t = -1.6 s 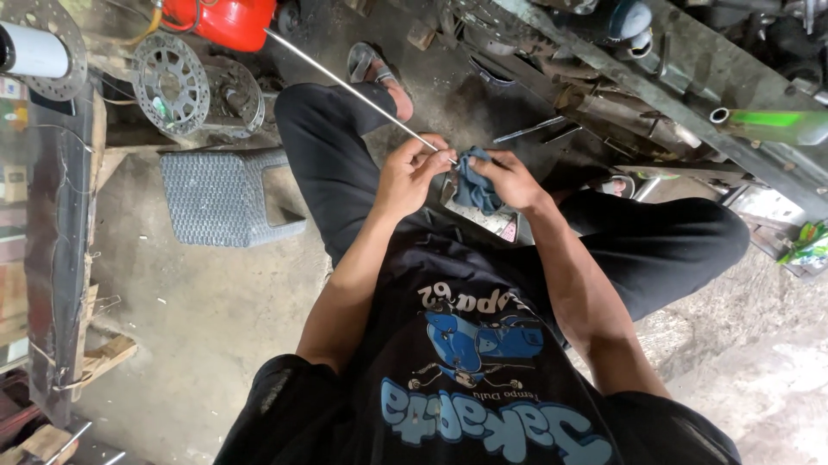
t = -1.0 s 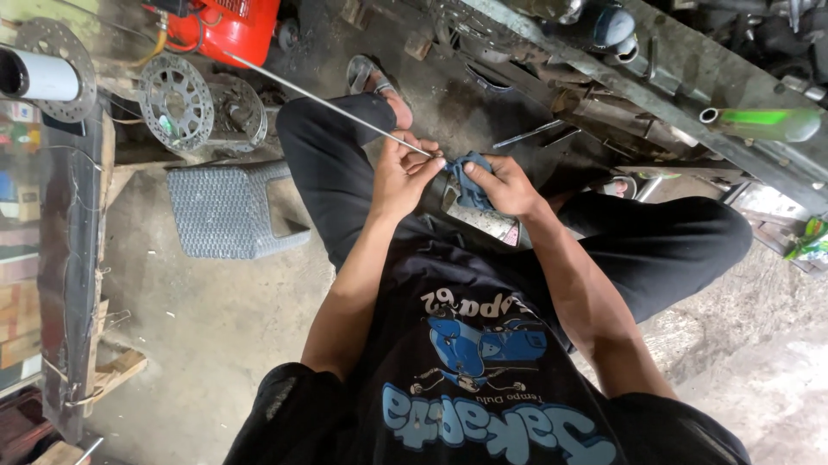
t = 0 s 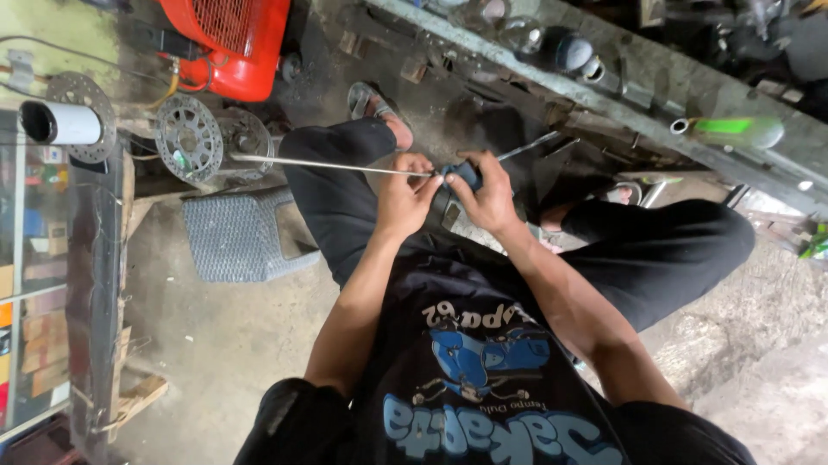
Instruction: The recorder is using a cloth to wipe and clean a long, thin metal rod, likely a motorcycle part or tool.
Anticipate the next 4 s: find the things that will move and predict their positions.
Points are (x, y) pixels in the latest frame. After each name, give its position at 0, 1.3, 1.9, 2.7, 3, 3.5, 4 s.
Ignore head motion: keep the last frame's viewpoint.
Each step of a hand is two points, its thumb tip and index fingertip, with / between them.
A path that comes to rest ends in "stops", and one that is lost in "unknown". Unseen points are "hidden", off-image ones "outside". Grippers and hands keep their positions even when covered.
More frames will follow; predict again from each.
long screwdriver with blue handle: (362, 169) (368, 189) (376, 168) (355, 172) (370, 181) (388, 200) (385, 203)
dark blue cloth: (462, 178) (485, 174) (488, 176) (486, 169) (482, 172) (482, 176) (476, 179)
left hand: (439, 178)/(420, 167) (445, 180)/(429, 180) (435, 167)/(409, 166) (416, 152)/(396, 159) (434, 165)/(412, 168) (458, 172)/(438, 178) (455, 176)/(437, 182)
right hand: (449, 176)/(463, 150) (473, 164)/(486, 154) (497, 150)/(491, 150) (482, 171)/(481, 157) (479, 171)/(478, 148) (475, 168)/(479, 147) (469, 172)/(469, 154)

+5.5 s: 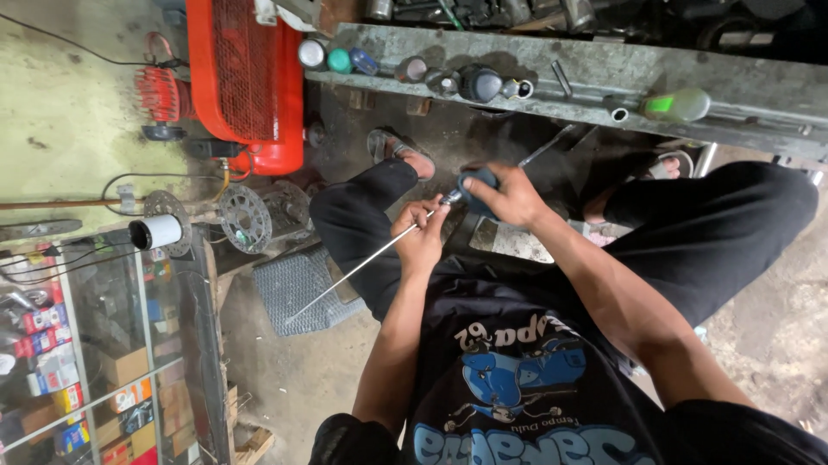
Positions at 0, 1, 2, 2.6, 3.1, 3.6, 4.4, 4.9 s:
long screwdriver with blue handle: (386, 247) (400, 232) (401, 245) (408, 241) (411, 241) (429, 221) (419, 207) (455, 202)
dark blue cloth: (477, 191) (490, 202) (476, 200) (472, 202) (480, 197) (486, 193) (503, 193) (512, 197)
left hand: (446, 211)/(428, 226) (439, 206)/(421, 219) (448, 203)/(431, 217) (442, 202)/(429, 216) (439, 202)/(432, 214) (462, 213)/(456, 219) (466, 182)/(461, 181) (484, 184)/(479, 185)
right hand: (468, 185)/(473, 181) (487, 169)/(477, 189) (469, 186)/(467, 192) (463, 190)/(465, 195) (472, 175)/(468, 184) (486, 162)/(477, 172) (506, 156)/(497, 162) (518, 167)/(516, 168)

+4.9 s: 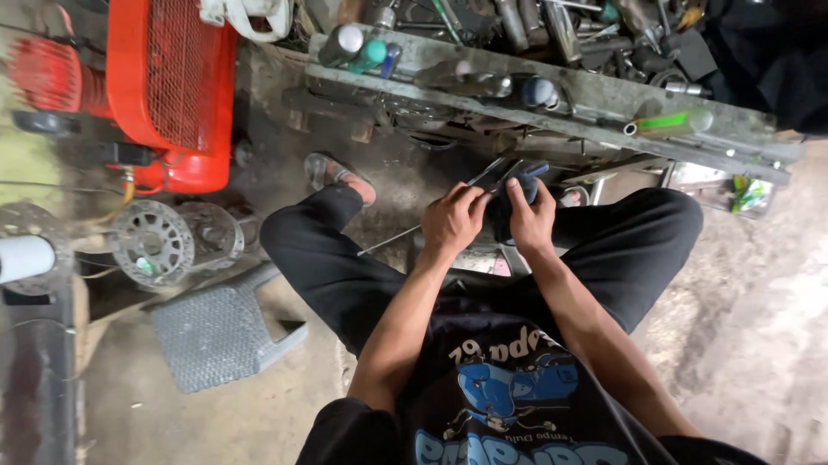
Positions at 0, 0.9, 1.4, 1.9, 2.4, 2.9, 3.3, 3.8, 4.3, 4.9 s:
long screwdriver with blue handle: (453, 211) (463, 213) (468, 206) (467, 195) (469, 194) (471, 195) (476, 195) (480, 199) (485, 201) (473, 209)
dark blue cloth: (507, 207) (502, 214) (502, 214) (496, 216) (499, 217) (506, 222) (521, 214) (529, 211) (514, 197) (504, 206)
left hand: (486, 192)/(480, 193) (471, 201)/(475, 220) (476, 194)/(483, 207) (476, 189)/(482, 187) (483, 191)/(486, 186) (489, 192)/(488, 187) (490, 194)/(489, 192) (495, 199)/(496, 197) (497, 198)/(496, 191) (485, 217)/(489, 217)
right hand: (515, 178)/(510, 180) (502, 189)/(503, 187) (509, 192)/(505, 184) (511, 187)/(501, 185) (517, 185)/(504, 188) (536, 186)/(510, 192) (546, 181)/(530, 179) (560, 179)/(540, 178) (542, 170)/(530, 164) (584, 300)/(534, 298)

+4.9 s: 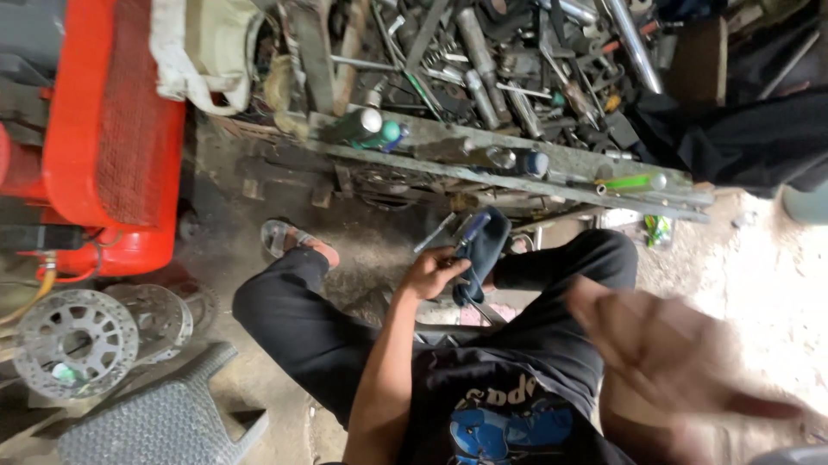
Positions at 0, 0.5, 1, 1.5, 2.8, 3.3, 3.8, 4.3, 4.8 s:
long screwdriver with blue handle: (454, 258) (447, 254) (445, 258) (436, 263) (454, 260) (458, 256) (397, 277) (327, 347) (339, 367)
dark blue cloth: (483, 252) (479, 246) (478, 248) (466, 252) (522, 215) (505, 229) (505, 232) (416, 301) (430, 308)
left hand: (467, 264)/(468, 264) (463, 264)/(467, 259) (463, 265)/(462, 265) (455, 266)/(453, 268) (475, 248)/(471, 247) (483, 245)/(480, 240) (460, 252)/(453, 252) (391, 310)/(388, 314) (388, 321)/(383, 331)
right hand: (687, 314)/(621, 322) (692, 251)/(631, 252) (605, 299)/(598, 289) (617, 181)/(615, 158) (509, 228)/(524, 211) (498, 246)/(509, 228) (493, 244)/(498, 232) (413, 315)/(407, 292) (429, 272)/(420, 298)

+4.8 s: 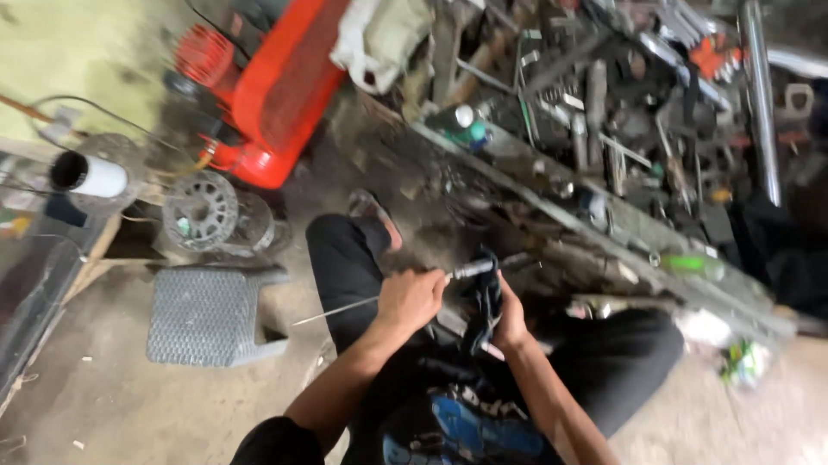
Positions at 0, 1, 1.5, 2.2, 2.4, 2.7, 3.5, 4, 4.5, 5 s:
long screwdriver with blue handle: (391, 296) (426, 293) (404, 307) (436, 304) (436, 304) (438, 301) (510, 292) (512, 283) (514, 266) (513, 267)
dark blue cloth: (483, 301) (491, 302) (497, 300) (517, 320) (525, 312) (532, 314) (578, 309) (569, 310) (566, 302) (569, 293)
left hand: (445, 282)/(437, 290) (452, 281)/(455, 278) (439, 292)/(440, 290) (470, 299)/(469, 301) (469, 298)/(467, 301) (473, 295)/(465, 301) (540, 293)/(539, 294) (535, 282)/(537, 281) (532, 272)/(536, 268) (532, 265)/(537, 262)
right hand: (497, 272)/(479, 287) (506, 270)/(490, 277) (505, 267)/(478, 274) (540, 287)/(500, 291) (546, 279)/(506, 282) (550, 283)/(520, 280) (624, 307)/(592, 283) (601, 284)/(573, 276) (606, 276)/(567, 273) (604, 264)/(566, 257)

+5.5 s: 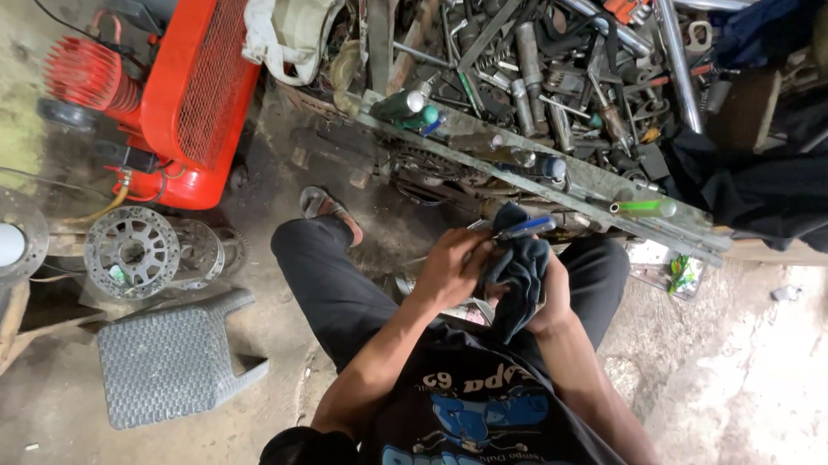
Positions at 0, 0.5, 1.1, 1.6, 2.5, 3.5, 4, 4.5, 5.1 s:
long screwdriver with blue handle: (470, 248) (463, 247) (436, 235) (370, 259) (345, 296) (366, 237) (363, 237) (380, 240) (342, 232)
dark blue cloth: (516, 274) (518, 283) (510, 284) (507, 237) (417, 279) (430, 288) (425, 294) (466, 288) (428, 290)
left hand: (485, 245)/(492, 239) (488, 247)/(487, 240) (467, 233)/(460, 233) (421, 245)/(424, 249) (404, 303)/(400, 303) (411, 273)/(402, 268) (402, 264)/(404, 261) (415, 263)/(419, 257) (387, 257)/(385, 260)
right hand: (536, 235)/(503, 241) (535, 250)/(509, 249) (523, 272)/(514, 253) (500, 235)/(508, 217) (417, 276)/(410, 254) (421, 284)/(417, 279) (416, 286)/(408, 281) (460, 268)/(435, 294) (425, 278)/(412, 276)

